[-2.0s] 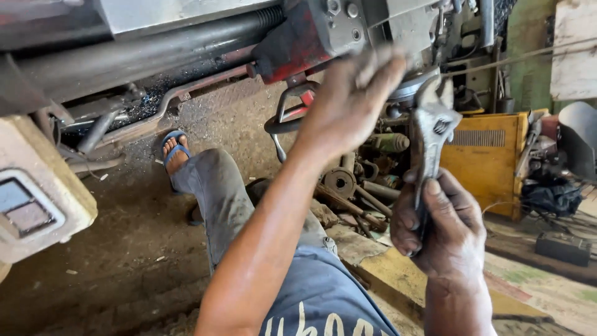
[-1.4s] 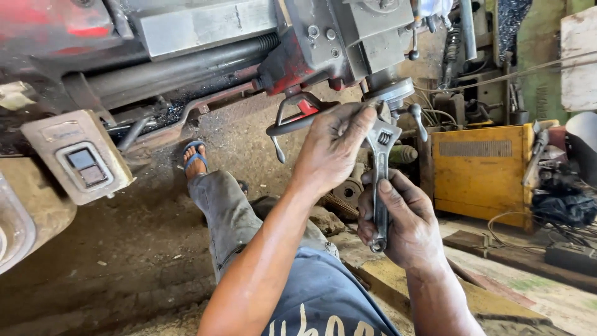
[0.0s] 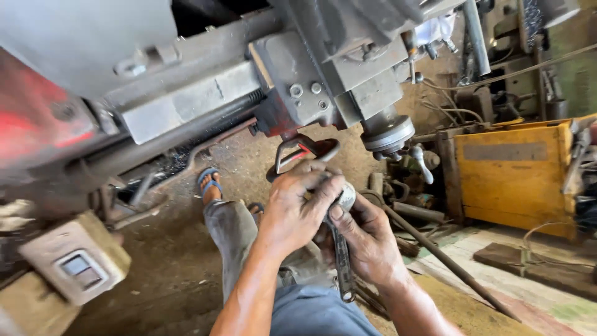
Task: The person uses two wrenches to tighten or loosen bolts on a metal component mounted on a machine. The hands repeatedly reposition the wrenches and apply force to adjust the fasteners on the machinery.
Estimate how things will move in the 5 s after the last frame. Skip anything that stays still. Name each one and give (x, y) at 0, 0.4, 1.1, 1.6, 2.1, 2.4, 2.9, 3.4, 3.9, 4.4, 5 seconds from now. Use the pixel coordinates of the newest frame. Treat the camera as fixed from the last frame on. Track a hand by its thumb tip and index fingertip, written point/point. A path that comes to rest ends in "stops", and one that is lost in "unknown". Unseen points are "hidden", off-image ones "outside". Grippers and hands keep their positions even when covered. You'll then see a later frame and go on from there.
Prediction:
steel adjustable wrench: (340, 238) (360, 133) outside outside outside outside outside outside outside (337, 17) outside
left hand: (336, 177)/(339, 179) outside outside outside outside outside outside outside outside outside outside
right hand: (335, 211)/(325, 208) (377, 63)/(358, 84) outside outside outside outside outside outside outside outside outside

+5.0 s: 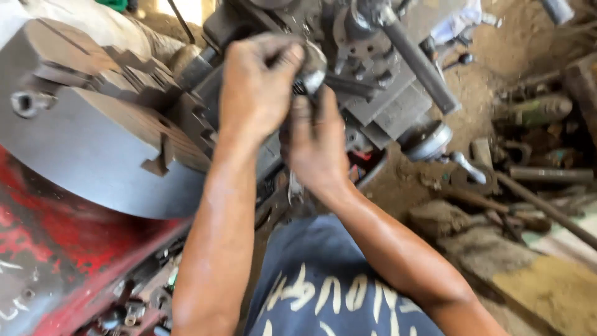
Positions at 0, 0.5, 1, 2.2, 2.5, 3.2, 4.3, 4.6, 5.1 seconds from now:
steel adjustable wrench: (298, 103) (277, 115) (263, 99) (287, 161) (315, 128) (316, 28) (286, 37) (287, 41) (292, 39)
dark lathe handwheel with red hub: (367, 166) (367, 166) (367, 166) (365, 170) (372, 169) (378, 159) (400, 165) stops
left hand: (296, 44)/(302, 55) (309, 42)/(312, 35) (315, 43)/(319, 41) (277, 93)/(281, 89) (306, 49)/(304, 45) (361, 2)/(359, 2) (341, 21)/(333, 7) (344, 33)/(330, 14) (355, 26)/(337, 17)
right hand: (298, 99)/(305, 91) (277, 127)/(298, 107) (258, 105)/(254, 102) (385, 169)/(391, 173) (385, 182)/(394, 187) (401, 163)/(417, 152) (239, 41)/(239, 42) (242, 39)/(236, 37) (251, 44)/(240, 47)

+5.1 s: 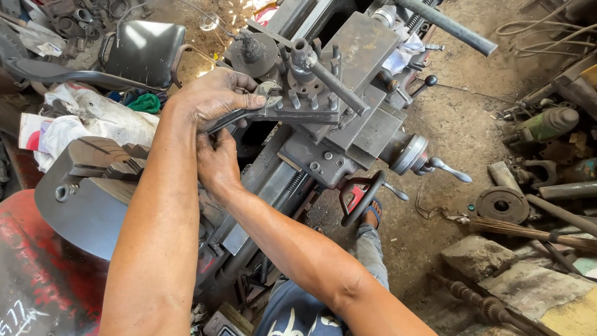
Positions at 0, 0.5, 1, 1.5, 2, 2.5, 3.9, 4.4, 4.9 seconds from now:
steel adjustable wrench: (230, 119) (230, 121) (231, 122) (230, 122) (232, 121) (233, 123) (234, 126) (235, 125) (238, 132)
right hand: (202, 127)/(196, 131) (203, 131)/(198, 132) (203, 132)/(198, 132) (202, 130)/(198, 131) (205, 135)/(202, 138) (204, 132)/(200, 138) (207, 134)/(201, 141) (208, 133)/(200, 140) (216, 145)/(206, 151)

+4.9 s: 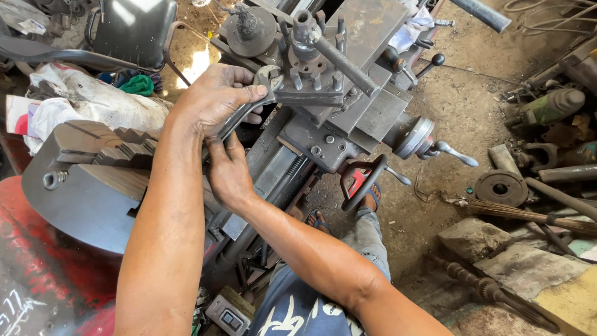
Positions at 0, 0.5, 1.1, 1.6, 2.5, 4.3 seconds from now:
steel adjustable wrench: (236, 118) (252, 111) (301, 129) (320, 155) (304, 159) (328, 165)
left hand: (270, 89)/(265, 92) (277, 91)/(267, 104) (284, 95)/(289, 108) (272, 92)/(270, 74) (296, 87)/(284, 71) unknown
right hand: (213, 131)/(202, 138) (230, 144)/(211, 156) (304, 148)/(298, 166) (319, 189)/(313, 199) (298, 178)/(291, 190) (316, 184)/(309, 192)

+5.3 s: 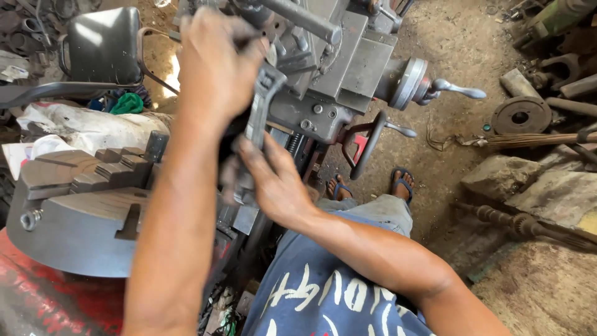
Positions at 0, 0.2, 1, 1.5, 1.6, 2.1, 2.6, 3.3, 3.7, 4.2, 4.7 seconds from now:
steel adjustable wrench: (257, 121) (303, 121) (300, 110) (254, 120) (255, 118) (261, 111) (267, 107) (265, 118) (267, 115) (315, 91) (309, 126)
left hand: (267, 41)/(264, 38) (270, 57)/(272, 70) (270, 60)/(274, 73) (233, 56)/(259, 80) (234, 59)/(259, 86) (242, 48)/(256, 77) (246, 56)/(264, 76) (246, 63)/(266, 88) (263, 70)/(294, 86) (296, 67)/(327, 79) (231, 69)/(218, 61)
right hand: (248, 140)/(249, 152) (307, 139)/(306, 156) (295, 131)/(301, 151) (240, 127)/(234, 139) (242, 123)/(237, 136) (244, 104)/(247, 131) (241, 102)/(245, 129) (263, 105)/(261, 143) (262, 126)/(261, 155) (326, 111)/(348, 135) (317, 141)/(338, 173)

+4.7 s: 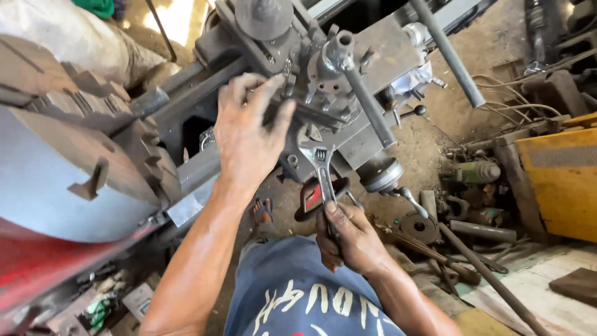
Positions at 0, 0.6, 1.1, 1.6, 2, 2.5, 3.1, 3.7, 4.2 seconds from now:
steel adjustable wrench: (326, 187) (313, 172) (293, 151) (297, 152) (294, 151) (296, 153) (314, 156) (301, 154) (302, 154)
left hand: (293, 104)/(282, 87) (310, 100)/(310, 80) (327, 100)/(315, 117) (342, 115)/(325, 129) (338, 122)/(322, 131) (331, 120)/(324, 128) (336, 129)/(333, 134) (334, 119)/(324, 132) (338, 118)/(323, 132)
right hand: (329, 204)/(328, 235) (306, 186)/(292, 212) (284, 158)/(259, 169) (287, 159)/(265, 169) (284, 156)/(262, 166) (290, 156)/(272, 163) (303, 167)/(290, 173) (288, 162)/(274, 166) (290, 162)/(274, 168)

